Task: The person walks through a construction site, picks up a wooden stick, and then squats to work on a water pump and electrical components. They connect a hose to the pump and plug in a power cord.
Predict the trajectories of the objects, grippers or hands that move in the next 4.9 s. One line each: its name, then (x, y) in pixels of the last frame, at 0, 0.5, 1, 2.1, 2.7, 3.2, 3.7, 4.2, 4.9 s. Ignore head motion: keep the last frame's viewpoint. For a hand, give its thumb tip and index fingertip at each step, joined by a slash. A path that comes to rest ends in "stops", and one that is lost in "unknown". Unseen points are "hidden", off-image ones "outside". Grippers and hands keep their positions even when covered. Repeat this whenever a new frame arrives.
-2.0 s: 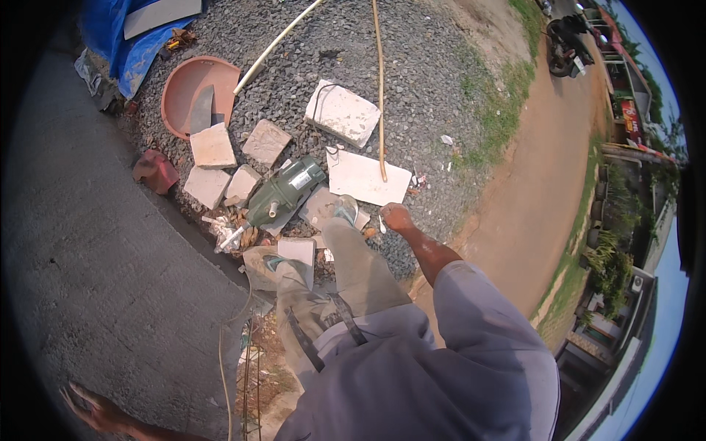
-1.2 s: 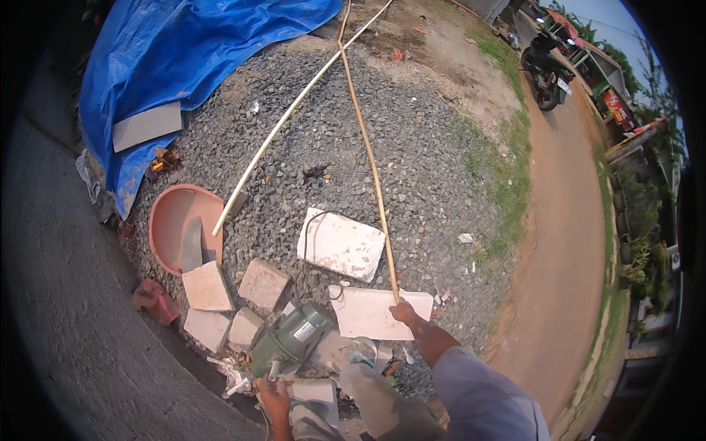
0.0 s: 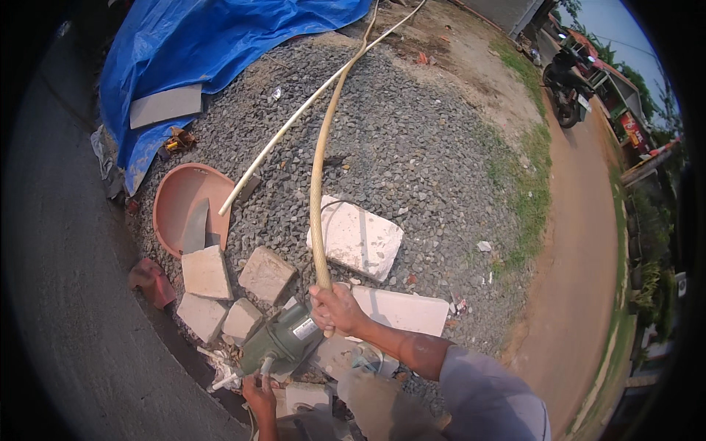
yellowish rubber hose: (318, 165) (258, 244) (260, 244) (280, 247) (263, 240) (247, 251) (261, 254) (268, 258) (265, 250)
left hand: (266, 378)/(258, 374) (274, 374)/(263, 368) (282, 366)/(270, 360) (275, 369)/(270, 360) (263, 370)/(248, 362) (244, 366)/(231, 360) (240, 372)/(234, 366) (240, 375)/(230, 360) (248, 367)/(242, 356)
right hand: (313, 289)/(320, 302) (240, 347)/(252, 353) (243, 343)/(253, 347) (243, 353)/(255, 355) (241, 319)/(243, 333) (247, 370)/(227, 361) (247, 370)/(233, 364) (247, 373)/(238, 370) (251, 370)/(241, 366)

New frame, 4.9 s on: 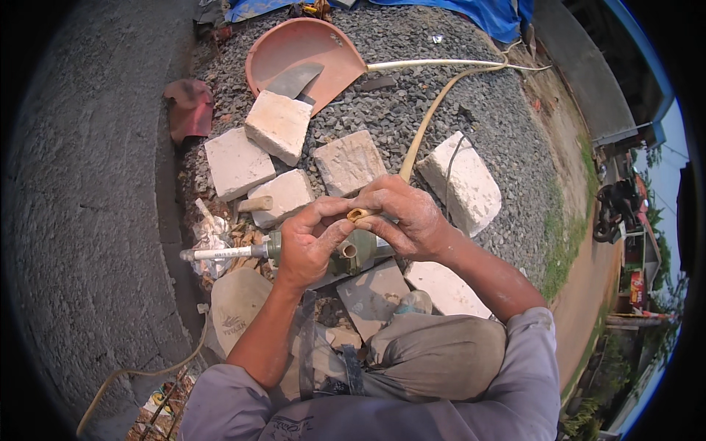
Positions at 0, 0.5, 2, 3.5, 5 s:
yellowish rubber hose: (428, 116) (420, 117) (426, 115) (447, 150) (425, 158)
black power cord with plug: (450, 168) (450, 168) (450, 168) (450, 168) (448, 277)
left hand: (349, 225)/(349, 203) (347, 220)/(347, 209) (346, 223)/(342, 215) (300, 208)/(303, 222) (358, 262)/(337, 260)
right hand: (365, 226)/(359, 208) (361, 217)/(355, 205) (365, 218)/(356, 203) (445, 141)/(466, 134) (425, 307)/(424, 310)

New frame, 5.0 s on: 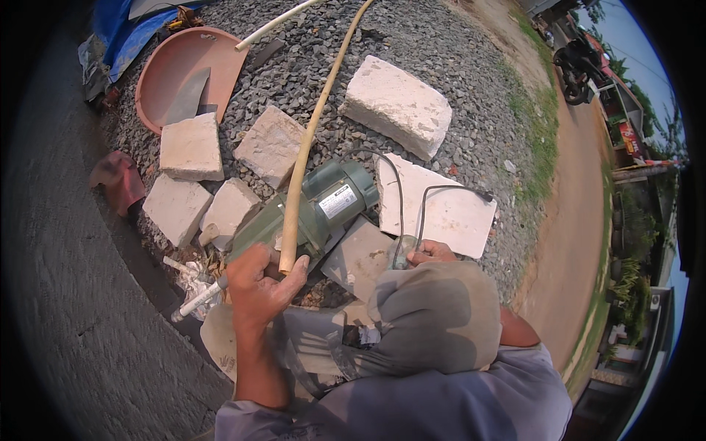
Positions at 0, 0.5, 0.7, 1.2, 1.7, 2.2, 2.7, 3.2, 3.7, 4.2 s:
yellowish rubber hose: (318, 112) (295, 124) (289, 124) (301, 115) (305, 83) outside hidden hidden hidden hidden
black power cord with plug: (422, 215) (395, 193) (398, 192) (400, 189) (397, 182) (399, 178) (438, 204) (604, 412) (575, 340) (536, 279)
left hand: (299, 260)/(276, 270) (239, 233)/(231, 245) (235, 239)/(225, 248) (260, 262)/(247, 262) (262, 254)/(249, 257) (248, 282)/(232, 269) outside unknown
right hand: (411, 256)/(413, 259) (446, 195)/(452, 194) (463, 193)/(467, 178) (461, 203)/(465, 194) (456, 181)/(457, 175) (465, 174)/(465, 169) (473, 241)/(476, 236) (444, 239)/(441, 235) outside/(185, 427) (488, 296)/(479, 285)

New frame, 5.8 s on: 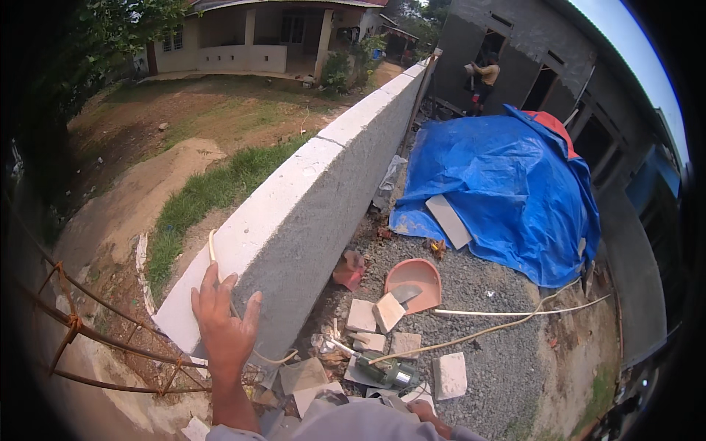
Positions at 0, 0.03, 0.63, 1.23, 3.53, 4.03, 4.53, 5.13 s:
right hand: (405, 404)/(409, 406) (405, 405)/(409, 407) (402, 398)/(406, 400) (404, 398)/(408, 400) (397, 436)/(399, 439) (411, 437)/(413, 440) (437, 425)/(444, 425) (442, 422)/(447, 419)

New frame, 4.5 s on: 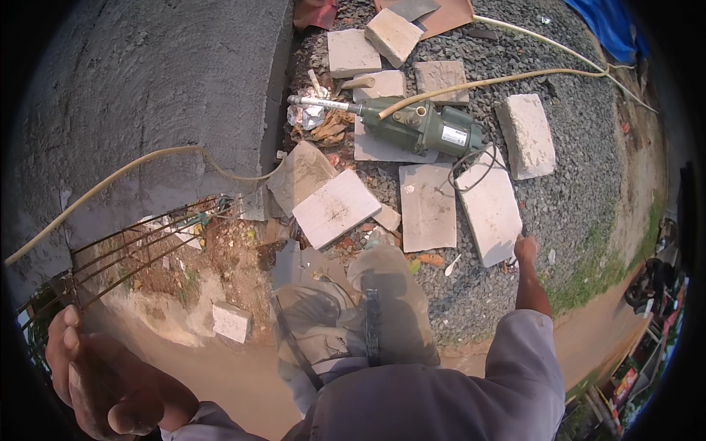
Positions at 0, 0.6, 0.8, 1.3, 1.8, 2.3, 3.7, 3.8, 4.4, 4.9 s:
black power cord with plug: (474, 176) (490, 171) (481, 168) (447, 189) (451, 184) (444, 178) (413, 172) (409, 172) (388, 159) (381, 155)
cream power strip with cable: (270, 173) (275, 159) (274, 153) (351, 193) (354, 222) (354, 224) (307, 215) stops
left hand: (106, 419)/(57, 348) (265, 162)/(270, 163) (255, 165)/(265, 162) (261, 208)/(276, 212) (265, 205)/(273, 206) (346, 237)/(350, 219) (303, 226)/(298, 212) stops
right hand: (521, 235)/(529, 236) (526, 228)/(532, 224) (520, 225)/(519, 226) (392, 210)/(396, 208) (385, 203)/(385, 200) (376, 204)/(378, 202) (342, 210)/(343, 204) (341, 209)/(341, 204) (326, 212)/(329, 211) (322, 211)/(327, 208)

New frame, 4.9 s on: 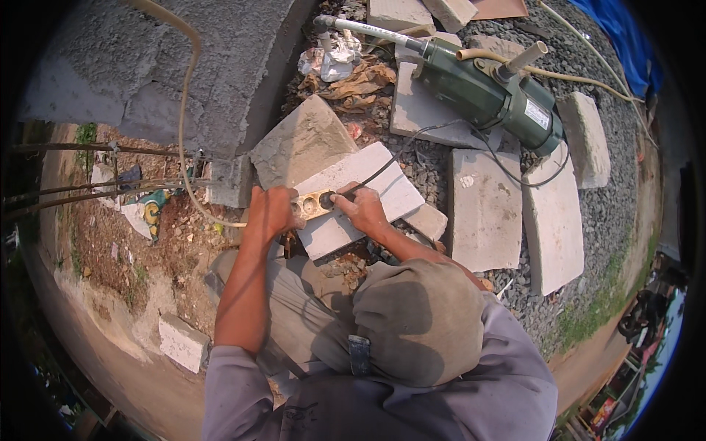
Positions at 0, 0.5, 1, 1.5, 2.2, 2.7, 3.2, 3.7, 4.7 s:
black power cord with plug: (441, 126) (440, 120) (431, 128) (434, 130) (416, 139) stops
cream power strip with cable: (310, 205) (310, 205) (309, 206) (305, 204) (314, 220) (314, 228) stops
short wooden stick: (416, 30) (416, 30) (416, 30) (416, 30) (416, 30) (416, 30) (416, 30) (409, 32) outside
left hand: (300, 224)/(295, 198) (299, 224)/(293, 199) (298, 224)/(291, 197) (298, 222)/(288, 202) (300, 235)/(295, 212) (302, 248)/(298, 212) (310, 215)/(299, 184) (265, 214)/(256, 201) (310, 217)/(301, 208)
right hand: (337, 199)/(343, 196) (340, 196)/(345, 195) (331, 198)/(336, 197) (323, 195)/(332, 192) (357, 177)/(363, 184) (464, 167)/(458, 172) (461, 151)/(456, 154) (428, 10)/(429, 11) outside

